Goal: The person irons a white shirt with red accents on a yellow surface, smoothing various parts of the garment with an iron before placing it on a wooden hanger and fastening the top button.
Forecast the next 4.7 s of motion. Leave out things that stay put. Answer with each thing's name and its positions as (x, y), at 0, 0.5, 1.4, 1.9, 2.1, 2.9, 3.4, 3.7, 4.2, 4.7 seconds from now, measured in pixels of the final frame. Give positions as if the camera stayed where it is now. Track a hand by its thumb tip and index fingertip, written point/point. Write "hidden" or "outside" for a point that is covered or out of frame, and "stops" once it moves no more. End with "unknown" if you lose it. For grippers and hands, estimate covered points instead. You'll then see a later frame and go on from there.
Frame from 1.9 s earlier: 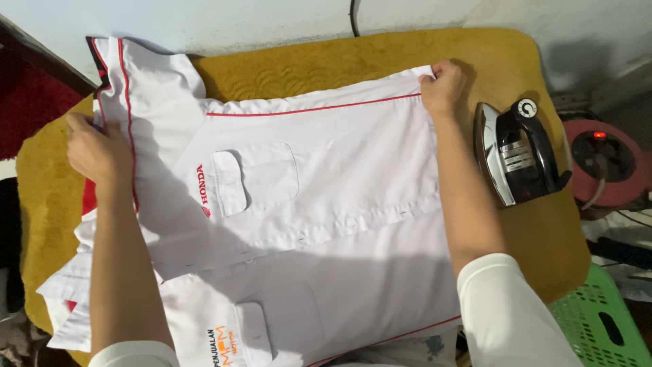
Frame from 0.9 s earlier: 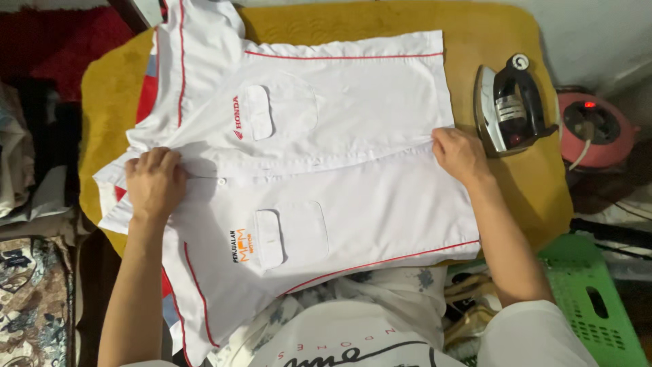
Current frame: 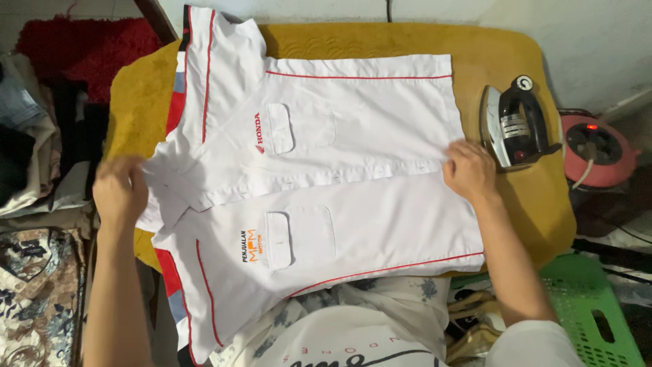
white shirt with red trim: (301, 178) (305, 180) (299, 168) (299, 168) (295, 179) (297, 191) (302, 194) (301, 194) (297, 181) (291, 183)
black and chrome iron: (517, 124) (517, 124) (517, 124) (517, 124) (505, 127) (222, 160) (238, 166) (249, 163) (444, 137) (354, 163)
left hand: (135, 164)/(141, 164) (152, 140)/(145, 151) (308, 96)/(310, 75) (243, 142)/(230, 113) (138, 161)/(129, 155) (141, 161)/(133, 171) (132, 168)/(130, 171) (130, 166)/(126, 169) (120, 173)/(118, 168) (260, 154)/(243, 124)
right hand: (450, 161)/(446, 156) (375, 144)/(384, 112) (373, 103)/(382, 76) (414, 151)/(432, 122) (507, 119)/(536, 100) (202, 173)/(222, 149) (224, 181)/(248, 156) (234, 173)/(255, 155) (437, 123)/(464, 120) (338, 172)/(360, 154)

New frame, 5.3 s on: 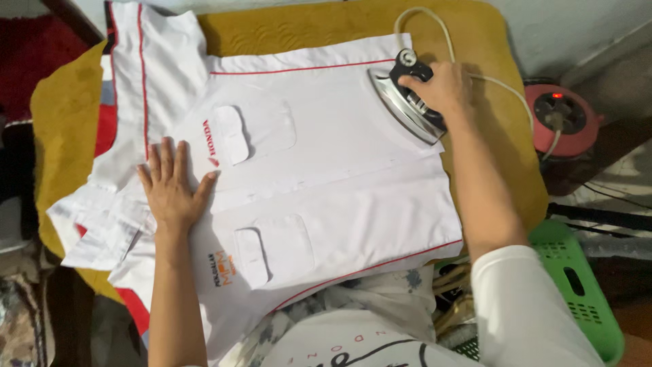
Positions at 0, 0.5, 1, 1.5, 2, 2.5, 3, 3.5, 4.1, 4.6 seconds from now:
black and chrome iron: (412, 100) (192, 162) (243, 127) (269, 124) (342, 97) (389, 95) (284, 69) (411, 66) (374, 60) (346, 51)
left hand: (213, 173)/(180, 142) (140, 195)/(90, 177) (180, 183)/(139, 161) (181, 186)/(141, 162) (178, 182)/(139, 157) (242, 108)/(232, 81) (212, 92)/(199, 69) stops
right hand: (403, 80)/(430, 82) (163, 178)/(187, 153) (224, 122)/(250, 110) (248, 124)/(278, 115) (321, 75)/(346, 75) (376, 92)/(392, 74) (254, 57)/(282, 54) (400, 42)/(429, 48) (370, 65)/(396, 44) (337, 56)/(359, 36)

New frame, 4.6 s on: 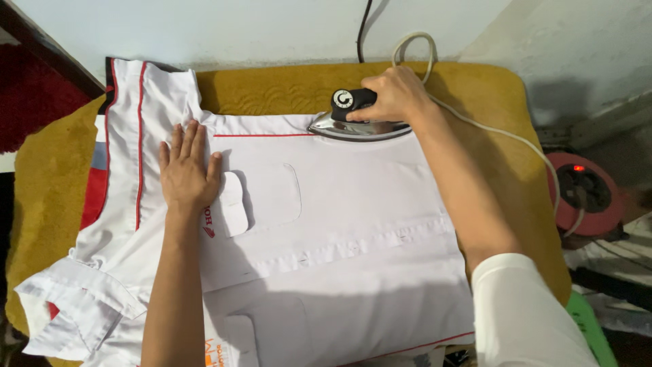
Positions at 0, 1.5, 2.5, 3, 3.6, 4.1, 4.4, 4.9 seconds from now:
white shirt with red trim: (260, 250) (260, 250) (260, 250) (260, 250) (260, 250) (260, 250) (260, 250) (270, 230)
black and chrome iron: (364, 116) (406, 177) (335, 205) (162, 257) (283, 246) (486, 182) (492, 187) (492, 187)
left hand: (216, 153)/(199, 123) (200, 218)/(174, 184) (109, 281)/(60, 270) (86, 303)/(40, 295) (80, 303)/(31, 296) (75, 304)/(37, 296) (94, 302)/(39, 301) (88, 340)/(69, 329)
right hand: (352, 117)/(376, 97) (396, 180)/(412, 154) (322, 211)/(347, 185) (119, 273)/(151, 241) (261, 246)/(285, 219) (478, 159)/(510, 171) (475, 161)/(522, 139) (131, 293)/(110, 277)

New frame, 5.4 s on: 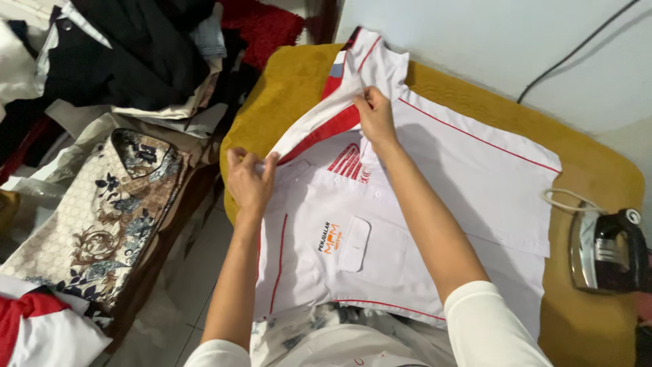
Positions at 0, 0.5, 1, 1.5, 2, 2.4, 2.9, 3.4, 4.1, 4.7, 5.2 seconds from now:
white shirt with red trim: (382, 209) (410, 235) (410, 230) (256, 255) (378, 264) (482, 247) (384, 241) (405, 330) (438, 353) (400, 258) (385, 274)
left hand: (278, 157)/(263, 158) (329, 200)/(316, 178) (358, 213)/(345, 176) (191, 141)/(205, 109) (362, 202)/(368, 186) (356, 62)/(370, 46) (374, 190)/(377, 171) (347, 261)/(361, 250) (352, 361)/outside (367, 145)/(352, 152) (414, 217)/(426, 187)
right hand: (354, 97)/(352, 97) (427, 80)/(419, 91) (460, 133)/(463, 129) (298, 289)/(278, 270) (560, 208)/(549, 195) outside (477, 211)/(477, 204) (587, 335)/(577, 327) outside/(649, 353) (519, 203)/(526, 206) (440, 225)/(461, 200)

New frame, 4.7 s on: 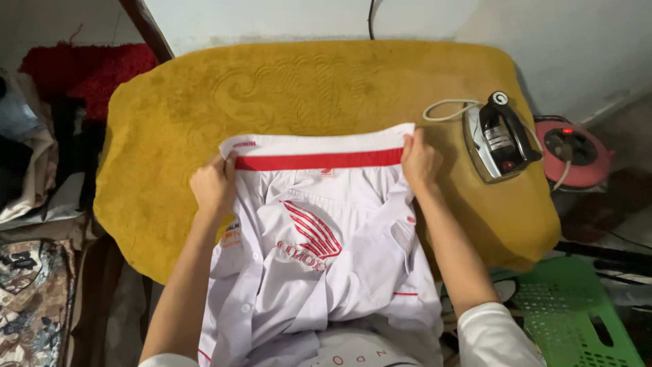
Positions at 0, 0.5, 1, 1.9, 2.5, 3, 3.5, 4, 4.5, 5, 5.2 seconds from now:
white shirt with red trim: (321, 245) (310, 263) stops
black and chrome iron: (498, 140) (498, 140) (492, 161) (309, 168) (370, 171) (213, 178) (301, 163) (369, 143) (430, 145) (443, 154) (443, 154)
left hand: (234, 157)/(228, 169) (311, 202)/(308, 169) (248, 185)/(236, 159) (228, 175)/(220, 176) (228, 177)/(221, 177) (113, 197)/(118, 200) (264, 187)/(248, 162) (272, 195)/(255, 166) (260, 198)/(242, 171) (310, 243)/(304, 200) (368, 281)/(379, 238)
right hand: (402, 141)/(410, 141) (341, 197)/(348, 165) (490, 144)/(511, 142) (287, 170)/(315, 162) (367, 176)/(390, 160) (186, 186)/(220, 171) (284, 154)/(314, 150) (357, 133)/(383, 125) (428, 127)/(456, 101) (356, 224)/(364, 194) (394, 256)/(407, 229)

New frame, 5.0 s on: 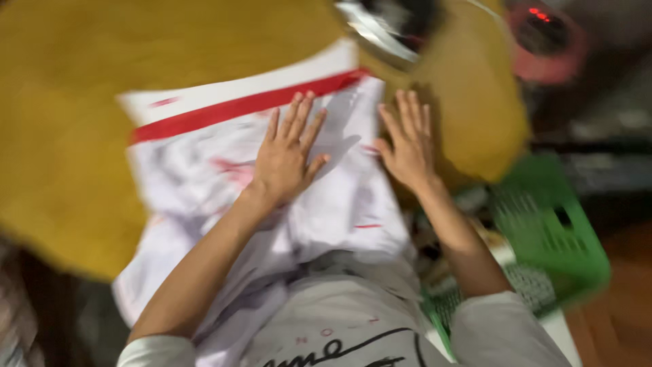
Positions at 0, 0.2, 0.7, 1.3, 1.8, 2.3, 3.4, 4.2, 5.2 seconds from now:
white shirt with red trim: (275, 204) (275, 204) (275, 204) (275, 204) (275, 204) (275, 204) (337, 204) (321, 216) (301, 223)
wooden hanger: hidden hidden (450, 260) (444, 253) (469, 257) (539, 284) (356, 76) (307, 101) (259, 111)
left hand: (327, 159)/(321, 110) (389, 197)/(404, 152) (464, 281)/(494, 258) (473, 263)/(498, 245) (473, 260)/(498, 242) (489, 304)/(512, 275) (240, 133)/(227, 129) (181, 119)/(180, 114) (209, 176)/(184, 155)
right hand: (375, 139)/(386, 106) (414, 174)/(430, 145) (462, 273)/(470, 264) (453, 268)/(452, 264) (470, 256)/(469, 254) (593, 283)/(588, 275) (384, 103)/(394, 95) (336, 127)/(339, 114) (369, 174)/(379, 178)

